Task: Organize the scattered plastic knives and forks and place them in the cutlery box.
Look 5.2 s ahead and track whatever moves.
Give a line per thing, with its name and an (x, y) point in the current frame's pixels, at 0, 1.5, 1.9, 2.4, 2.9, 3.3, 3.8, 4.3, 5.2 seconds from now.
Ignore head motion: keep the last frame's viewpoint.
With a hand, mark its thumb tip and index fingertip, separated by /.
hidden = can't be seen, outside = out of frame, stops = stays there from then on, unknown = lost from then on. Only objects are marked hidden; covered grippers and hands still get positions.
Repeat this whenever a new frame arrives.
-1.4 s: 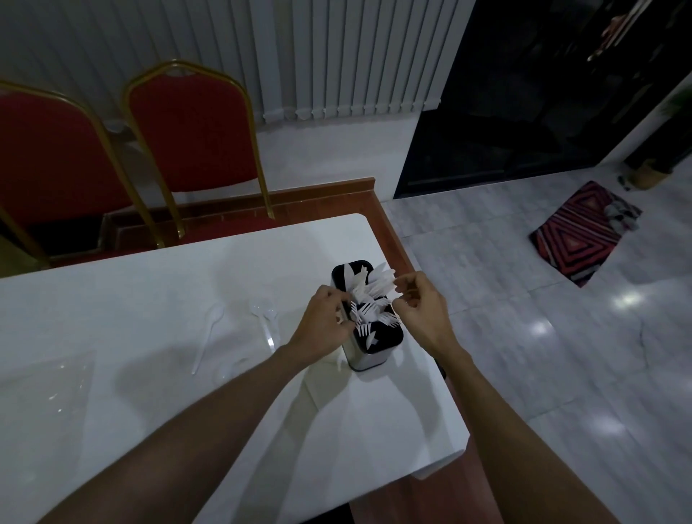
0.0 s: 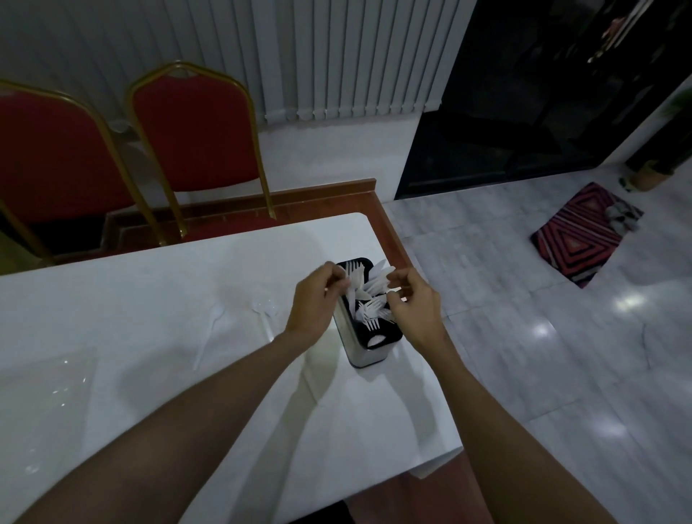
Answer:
bunch of white plastic spoons: (264, 318) (275, 320) (269, 306) (266, 317) (267, 372) (279, 372) (280, 372) (274, 363) (415, 308)
bunch of white plastic spoons: hidden (152, 414) (195, 317) (193, 335) (205, 378) (211, 374) (216, 370) (218, 371) (317, 284)
left hand: (346, 282)/(344, 283) (166, 449)/(147, 444) (196, 322)/(185, 331) (201, 352)/(190, 358) (236, 401)/(214, 399) (230, 384)/(216, 390) (228, 394)/(212, 389) (227, 392)/(216, 399) (339, 301)/(339, 298)
right hand: (392, 293)/(389, 281) (282, 340)/(293, 335) (269, 319)/(275, 321) (259, 335)/(272, 333) (253, 393)/(266, 384) (266, 397)/(279, 383) (264, 398)/(281, 385) (259, 388)/(272, 379) (397, 325)/(404, 325)

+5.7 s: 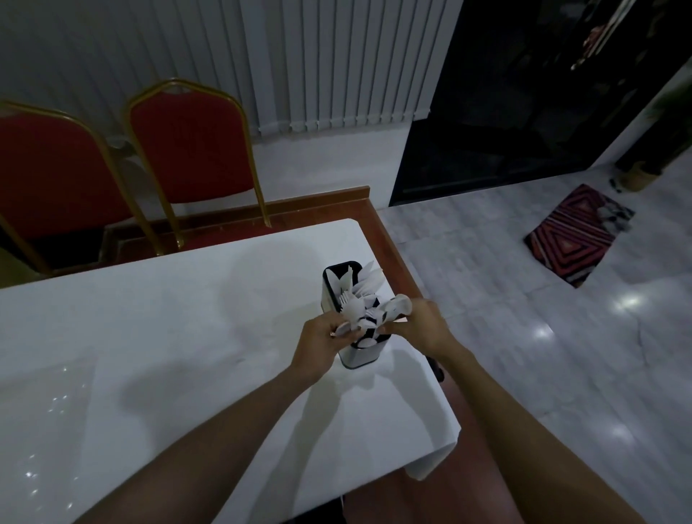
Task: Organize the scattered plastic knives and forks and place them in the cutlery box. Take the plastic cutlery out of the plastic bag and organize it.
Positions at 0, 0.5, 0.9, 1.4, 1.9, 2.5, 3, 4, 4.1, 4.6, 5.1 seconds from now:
bunch of white plastic spoons: (391, 313) (386, 325) (382, 332) (377, 331) stops
bunch of white plastic spoons: (350, 318) (359, 327) (354, 332) (358, 335) (355, 338) hidden hidden hidden hidden hidden hidden
clear plastic bag: (41, 443) (41, 443) (41, 443) (41, 443) (41, 443) (41, 443) outside (5, 469) (5, 470) (43, 446) (61, 438)
left hand: (361, 332)/(345, 342) (373, 333)/(349, 341) (363, 343)/(355, 332) (341, 348)/(352, 312) (166, 368)/(174, 349) (66, 483)/(41, 482) (53, 467)/(52, 479) (69, 445)/(69, 440) (70, 444)/(71, 438) (33, 425)/(24, 441) (46, 420)/(23, 450)
right hand: (379, 333)/(387, 328) (386, 334)/(390, 329) (383, 345)/(385, 320) (392, 335)/(385, 308) (265, 337)/(246, 330) (115, 436)/(112, 417) (102, 432)/(108, 425) (92, 440)/(90, 435) (84, 443)/(84, 437) (123, 406)/(131, 419) (79, 391)/(92, 372)

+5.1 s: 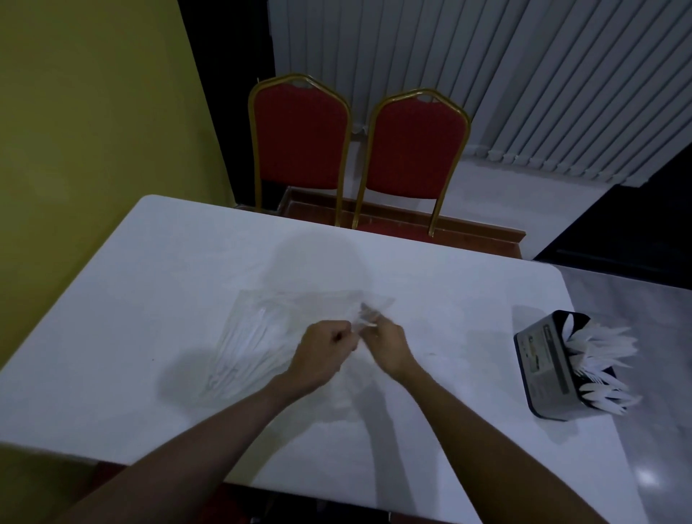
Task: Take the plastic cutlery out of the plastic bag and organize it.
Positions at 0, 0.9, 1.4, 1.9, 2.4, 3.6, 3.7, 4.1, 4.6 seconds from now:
clear plastic bag: (297, 348) (328, 363) (349, 363) (351, 338) (363, 336) (306, 355) (283, 346) (269, 345) (271, 346)
large bundle of white plastic cutlery: (251, 348) (281, 345) (323, 341) (337, 317) (339, 320) (395, 360) (408, 364) (411, 354) (421, 350)
left hand: (352, 338)/(337, 353) (269, 319)/(253, 326) (312, 308)/(317, 313) (324, 275)/(319, 287) (343, 295)/(324, 282) (248, 318)/(231, 321) (234, 311)/(218, 318) (221, 323)/(203, 327) (276, 341)/(251, 328)
right hand: (354, 324)/(356, 312) (345, 338)/(337, 370) (352, 326)/(338, 345) (360, 311)/(351, 316) (368, 296)/(340, 309) (384, 357)/(383, 355) (394, 358)/(398, 360) (402, 350)/(432, 349) (375, 358)/(370, 358)

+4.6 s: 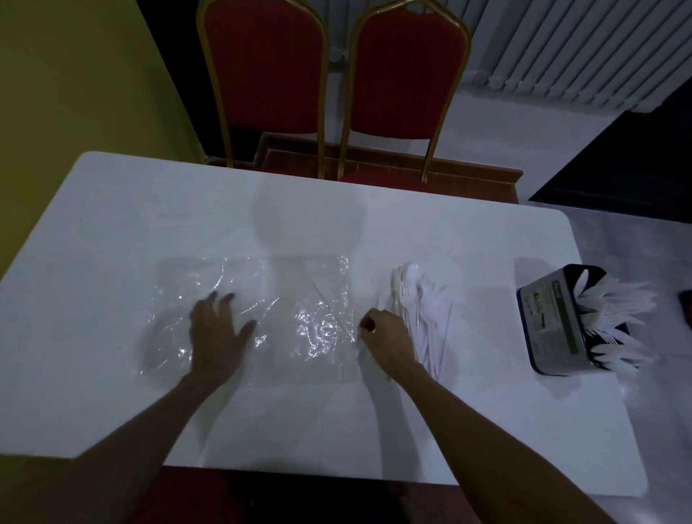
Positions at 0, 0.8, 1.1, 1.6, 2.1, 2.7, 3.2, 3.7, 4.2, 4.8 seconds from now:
clear plastic bag: (254, 320) (198, 318) (190, 314) (181, 316) stops
large bundle of white plastic cutlery: (419, 316) (417, 311) (415, 310) (415, 313) (415, 313) (424, 308) (435, 307) (441, 314) stops
few white plastic knives: hidden hidden hidden hidden (375, 327) (378, 320) (367, 323) (358, 336) (357, 333) (345, 333)
few white plastic knives: hidden hidden hidden hidden hidden hidden (413, 330) (411, 333) (407, 335) (400, 337)
white plastic fork: hidden hidden hidden (412, 305) (408, 288) (416, 287) stops
left hand: (257, 318)/(229, 304) (243, 353)/(221, 307) (282, 333)/(251, 308) (390, 321)/(372, 331) (366, 331)/(358, 335) (391, 332)/(369, 327) (365, 340)/(354, 349) (357, 339)/(355, 344) (359, 344)/(360, 338) (347, 345)/(346, 340)
right hand: (370, 328)/(364, 328) (389, 332)/(397, 337) (402, 317)/(412, 301) (431, 327)/(439, 305) (426, 308)/(423, 306) (405, 323)/(407, 319) (428, 327)/(432, 332) (402, 331)/(424, 317) (402, 345)/(422, 335) (392, 345)/(404, 340)

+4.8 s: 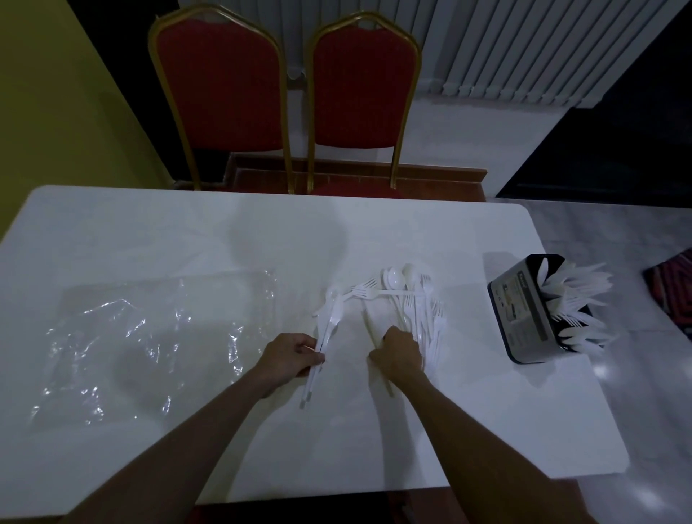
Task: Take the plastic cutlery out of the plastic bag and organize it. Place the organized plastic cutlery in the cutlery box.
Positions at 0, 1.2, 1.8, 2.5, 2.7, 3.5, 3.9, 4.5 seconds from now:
few white plastic knives: (322, 346) (531, 210) (561, 271) hidden hidden hidden hidden hidden
few white plastic knives: (378, 344) (680, 241) (589, 271) hidden hidden hidden hidden hidden
white plastic fork: (387, 293) (387, 293) (387, 293) (387, 293) (387, 293) (387, 293) (369, 310) (356, 312)
left hand: (324, 358)/(324, 353) (545, 227)/(533, 227) (547, 282)/(552, 284) (446, 288)/(452, 270) (408, 319)/(399, 321) (370, 342)/(359, 343) (354, 350)/(341, 360) (350, 335)/(332, 335)
right hand: (371, 353)/(383, 346) (655, 243)/(654, 251) (589, 277)/(585, 280) (545, 257)/(533, 244) (483, 293)/(469, 283) (441, 313)/(444, 301) (411, 312)/(412, 311) (388, 329)/(412, 337)

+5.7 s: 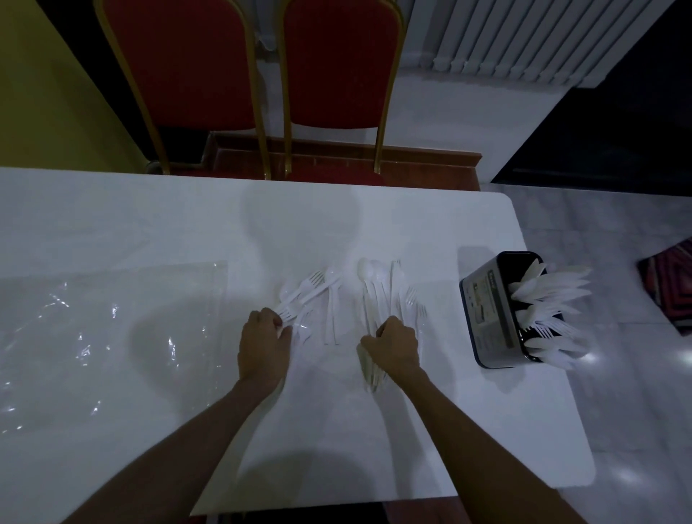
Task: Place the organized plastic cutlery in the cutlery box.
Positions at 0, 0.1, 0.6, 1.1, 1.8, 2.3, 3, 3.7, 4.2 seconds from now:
white plastic fork: (303, 303) (308, 303) (314, 319) (312, 323) (308, 328) hidden hidden hidden hidden
small bunch of white plastic knives: hidden hidden hidden hidden (365, 333) (351, 344) (343, 339) (335, 328) (357, 316)
small bunch of white plastic knives: hidden hidden hidden hidden (423, 314) (424, 316) (409, 318) (407, 318) (426, 299)
left hand: (288, 326)/(280, 326) (281, 325)/(263, 316) (296, 313)/(285, 318) (317, 317)/(306, 330) (373, 331)/(363, 339) (347, 345)/(343, 341) (346, 357)/(336, 356) (343, 344)/(339, 345) (364, 314)/(361, 313)
right hand: (366, 340)/(378, 342) (364, 345)/(377, 344) (365, 344)/(381, 347) (383, 342)/(396, 353) (414, 323)/(414, 327) (415, 320)/(414, 325) (399, 329)/(407, 337) (398, 310)/(411, 317) (413, 310)/(423, 307)

